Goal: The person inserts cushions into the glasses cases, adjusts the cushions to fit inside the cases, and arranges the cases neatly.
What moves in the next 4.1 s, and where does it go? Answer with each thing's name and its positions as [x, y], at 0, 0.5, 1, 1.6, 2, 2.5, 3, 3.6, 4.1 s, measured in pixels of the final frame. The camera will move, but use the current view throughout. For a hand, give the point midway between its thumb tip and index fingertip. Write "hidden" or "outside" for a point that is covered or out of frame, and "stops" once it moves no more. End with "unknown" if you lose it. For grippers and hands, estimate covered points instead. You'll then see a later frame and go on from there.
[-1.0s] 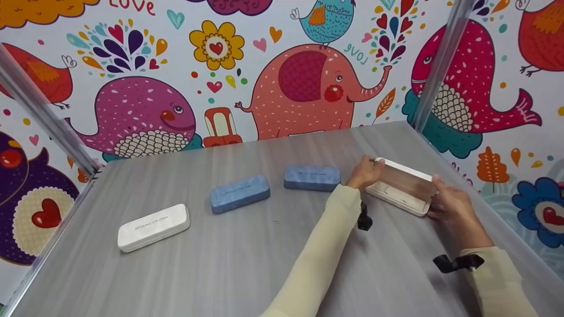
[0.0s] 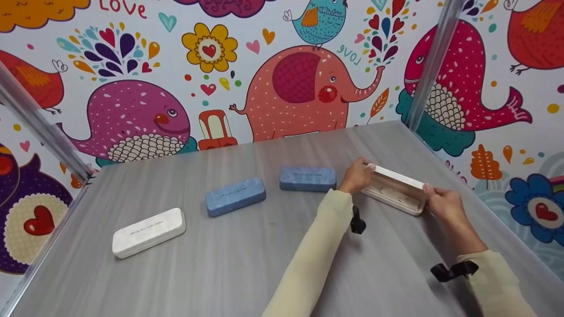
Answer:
left hand: [372, 170] [370, 173] [371, 175] [370, 178] [369, 181] [368, 182] [366, 184] [366, 185] [354, 178]

